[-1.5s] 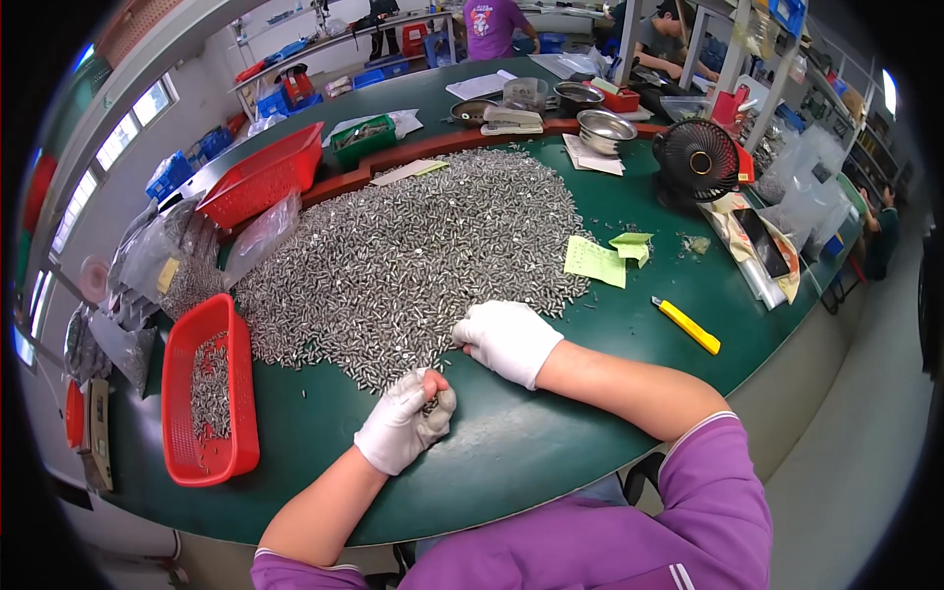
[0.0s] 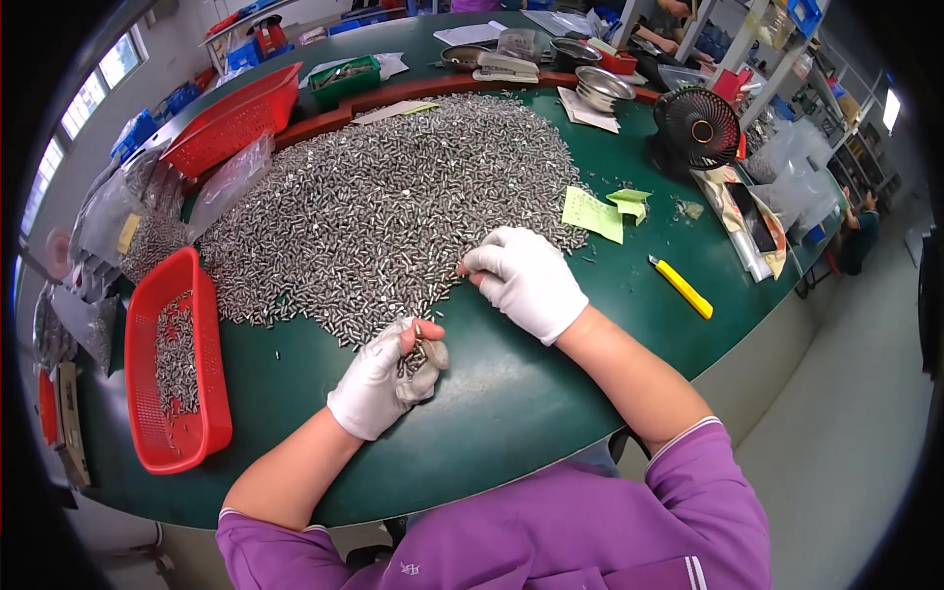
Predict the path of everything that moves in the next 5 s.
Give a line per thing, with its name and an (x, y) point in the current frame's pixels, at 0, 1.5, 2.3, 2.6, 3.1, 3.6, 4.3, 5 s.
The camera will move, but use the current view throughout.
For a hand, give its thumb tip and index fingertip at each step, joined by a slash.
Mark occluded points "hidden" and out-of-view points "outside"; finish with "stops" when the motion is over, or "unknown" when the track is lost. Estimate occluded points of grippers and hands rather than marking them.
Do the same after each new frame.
left hand: (407, 326)/(433, 337) (414, 328)/(429, 332) (413, 324)/(433, 334) (421, 336)/(432, 333) (423, 336)/(434, 334) (432, 342)/(438, 338) (418, 333)/(435, 336) (416, 326)/(434, 337)
right hand: (476, 276)/(470, 269) (450, 318)/(449, 307) (459, 300)/(456, 295) (458, 298)/(458, 290) (460, 295)/(461, 286) (442, 339)/(442, 324) (468, 297)/(467, 286) (467, 302)/(463, 299)

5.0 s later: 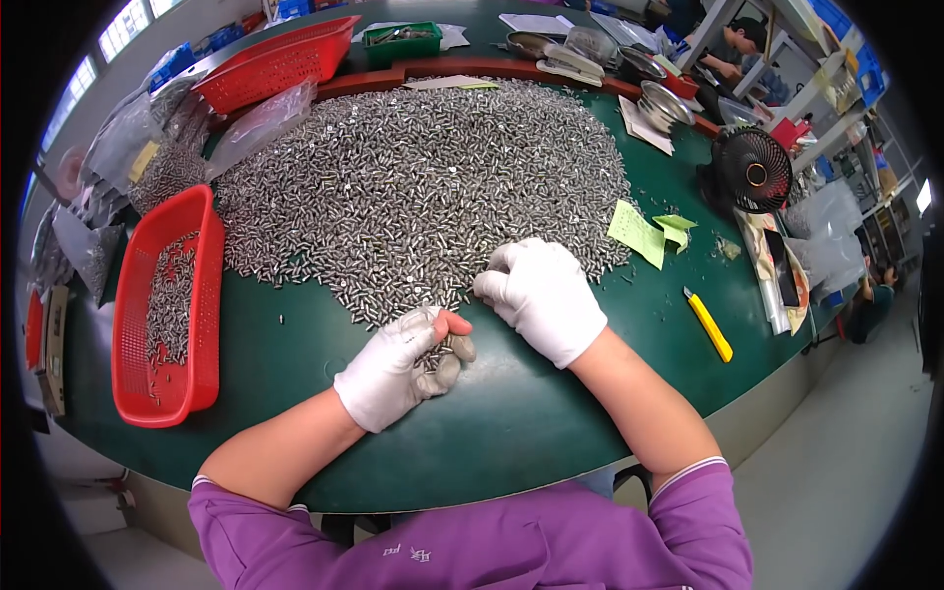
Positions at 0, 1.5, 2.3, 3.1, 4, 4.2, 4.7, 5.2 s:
left hand: (441, 315)/(457, 330) (445, 328)/(461, 327) (429, 314)/(455, 328) (441, 321)/(456, 332) (451, 333)/(456, 332) (453, 339)/(458, 337) (442, 327)/(459, 336) (441, 328)/(449, 332)
right hand: (496, 298)/(491, 293) (487, 298)/(495, 291) (501, 281)/(492, 269) (491, 296)/(493, 290) (469, 327)/(473, 311) (463, 345)/(466, 327) (501, 292)/(493, 279) (502, 290)/(501, 282)

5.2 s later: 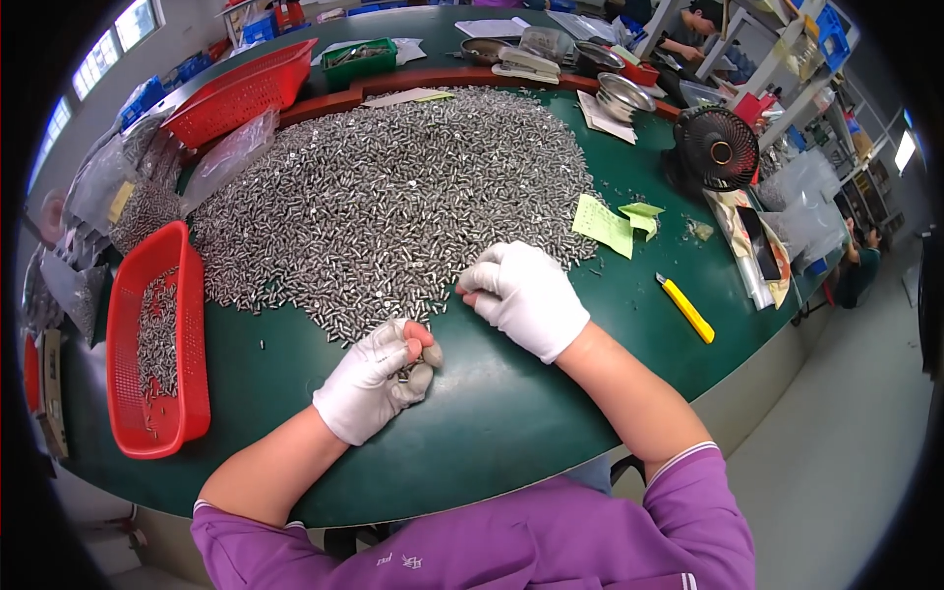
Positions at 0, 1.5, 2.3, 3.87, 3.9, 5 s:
right hand: (471, 295)/(469, 288) (435, 349)/(440, 332) (458, 303)/(462, 292) (436, 360)/(437, 339) (436, 359)/(436, 339) (477, 294)/(468, 285)

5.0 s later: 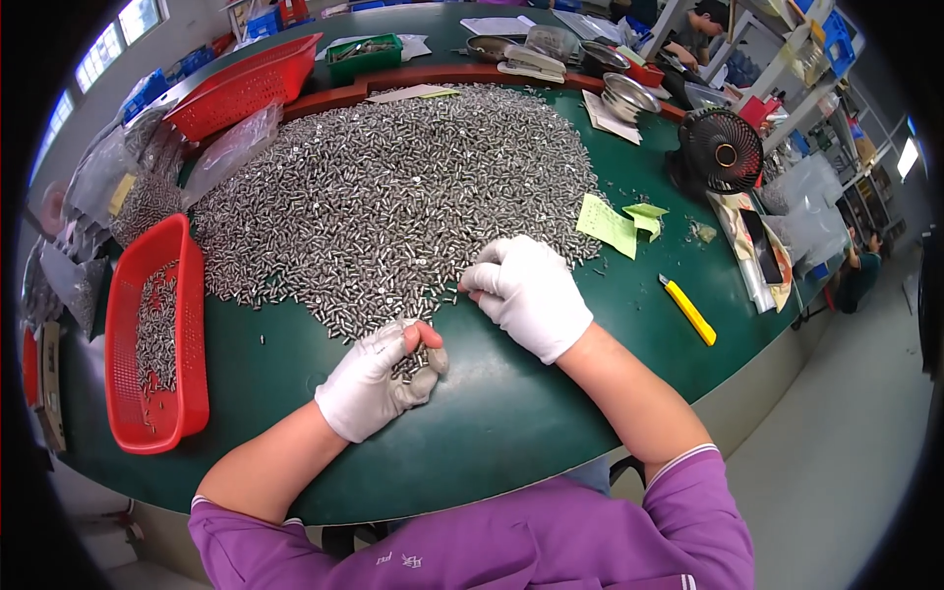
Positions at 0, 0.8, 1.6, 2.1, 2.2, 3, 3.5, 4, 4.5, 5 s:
left hand: (411, 328)/(430, 343) (426, 338)/(433, 344) (429, 345)/(440, 342) (418, 334)/(436, 343) (417, 338)/(437, 343) (411, 330)/(427, 344) (402, 323)/(430, 336) (428, 346)/(434, 332) (413, 331)/(428, 336) (405, 322)/(434, 335)
right hand: (480, 292)/(470, 283) (475, 297)/(472, 284) (446, 343)/(446, 326) (452, 315)/(447, 303) (451, 318)/(453, 308) (468, 283)/(463, 272) (460, 306)/(463, 299) (438, 343)/(439, 328) (472, 290)/(463, 284) (514, 266)/(506, 262)

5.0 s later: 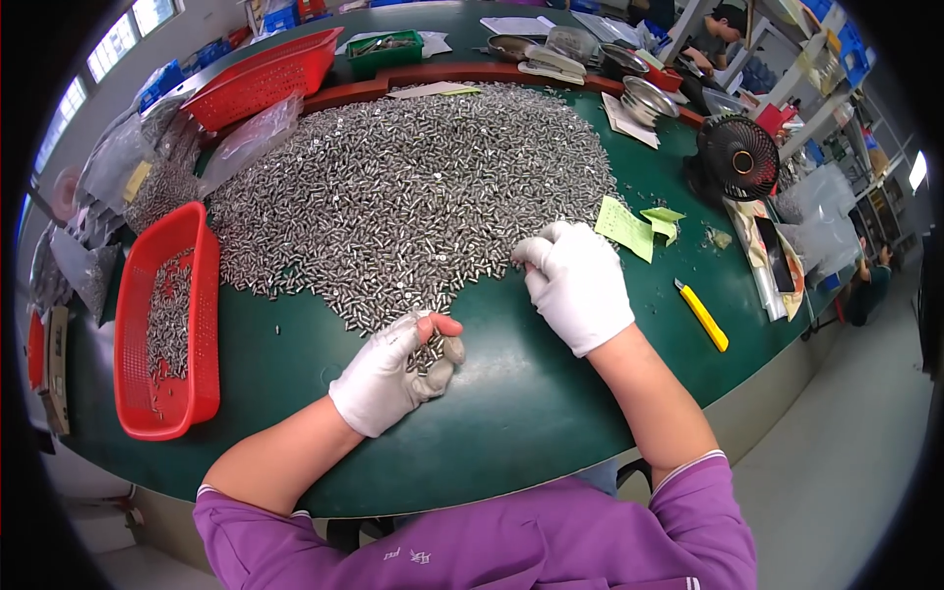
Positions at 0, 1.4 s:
handful of small metal pins: (425, 355) (426, 376)
left hand: (424, 317)/(451, 331) (448, 340)/(454, 336)
right hand: (533, 265)/(525, 260) (460, 352)/(465, 329)

